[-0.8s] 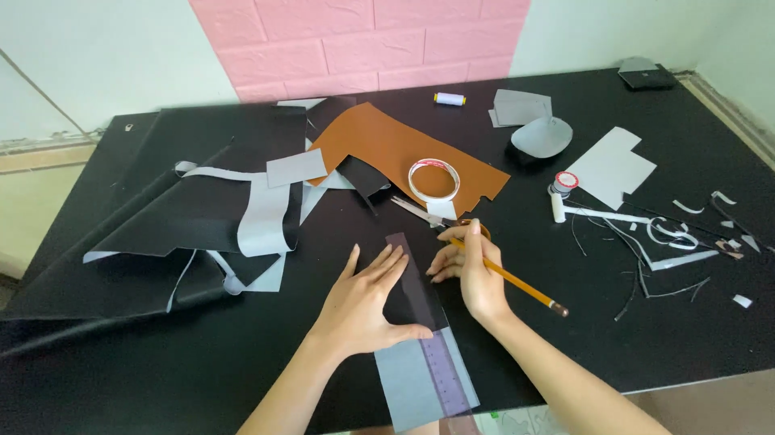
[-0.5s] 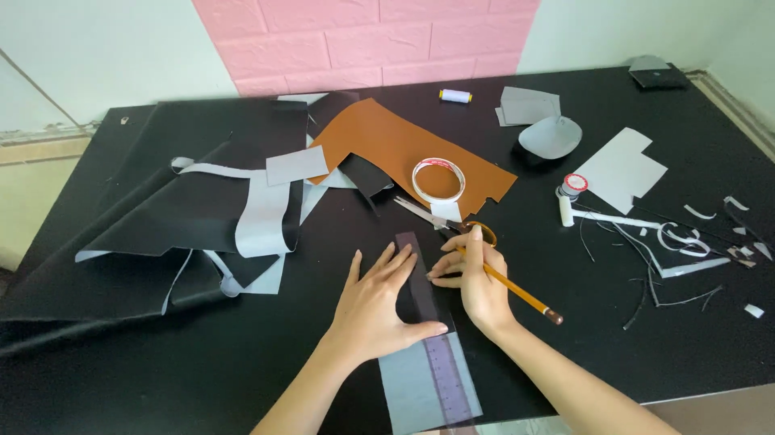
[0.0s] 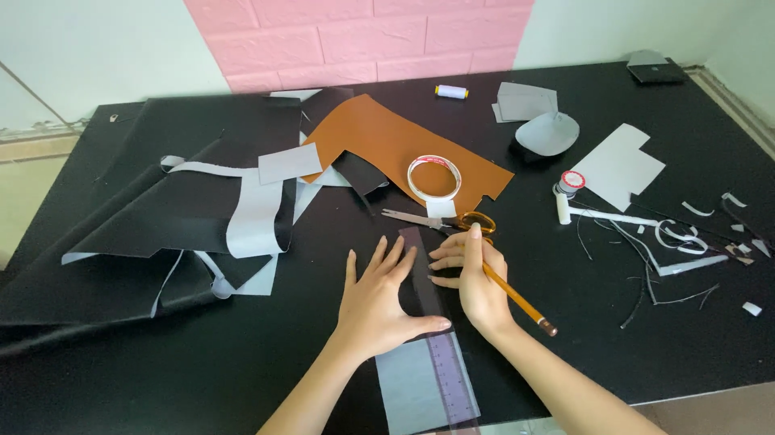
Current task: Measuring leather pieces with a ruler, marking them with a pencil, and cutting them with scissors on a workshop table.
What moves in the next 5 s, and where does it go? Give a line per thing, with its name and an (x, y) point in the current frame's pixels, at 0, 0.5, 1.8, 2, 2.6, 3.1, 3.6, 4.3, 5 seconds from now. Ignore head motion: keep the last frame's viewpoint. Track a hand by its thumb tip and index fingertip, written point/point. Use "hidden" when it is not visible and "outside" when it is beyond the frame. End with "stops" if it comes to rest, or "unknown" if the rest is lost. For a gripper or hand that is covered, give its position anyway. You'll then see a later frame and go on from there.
orange pencil: (510, 291) (516, 282) (488, 326) (483, 329) (484, 328) (485, 327) (486, 330) (488, 323) (517, 274)
left hand: (449, 321)/(416, 248) (448, 317)/(413, 247) (396, 321)/(396, 278) (397, 321)/(395, 278) (396, 321)/(395, 278) (396, 322)/(396, 277) (396, 321)/(396, 278) (433, 317)/(423, 257) (444, 349)/(424, 265)
right hand: (475, 224)/(440, 246) (475, 223)/(445, 245) (427, 326)/(419, 254) (427, 326)/(421, 252) (429, 329)/(422, 252) (431, 329)/(422, 250) (430, 328)/(421, 252) (434, 313)/(426, 248) (449, 255)/(464, 278)

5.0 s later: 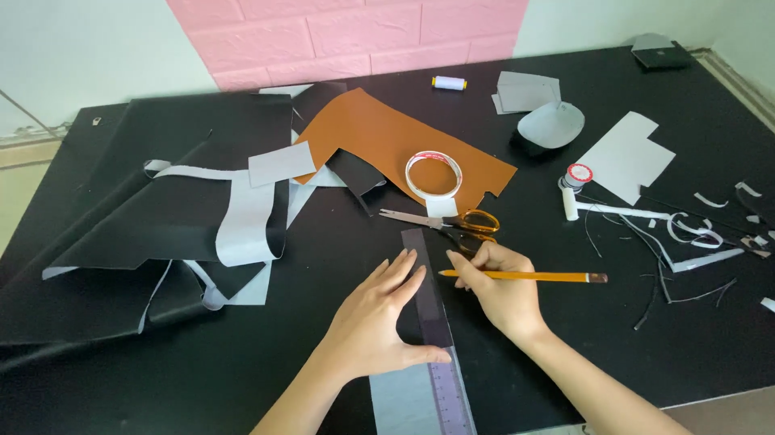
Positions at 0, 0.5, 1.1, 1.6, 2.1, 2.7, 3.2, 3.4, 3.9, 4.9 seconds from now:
orange pencil: (523, 275) (512, 279) (509, 311) (533, 330) (562, 311) (559, 308) (554, 308) (526, 283) (512, 280) (505, 293)
left hand: (449, 357)/(425, 267) (449, 356)/(426, 268) (449, 359)/(425, 270) (448, 355)/(426, 269) (447, 364)/(411, 246) (447, 363)/(408, 242) (446, 367)/(413, 255) (445, 364)/(418, 271) stops
right hand: (451, 256)/(468, 281) (445, 262)/(458, 285) (445, 280)/(472, 306) (463, 320)/(488, 346) (490, 280)/(496, 307) (488, 277)/(492, 302) (483, 272)/(485, 297) (461, 259)/(466, 282) (450, 260)/(455, 281) (448, 267)/(455, 287)

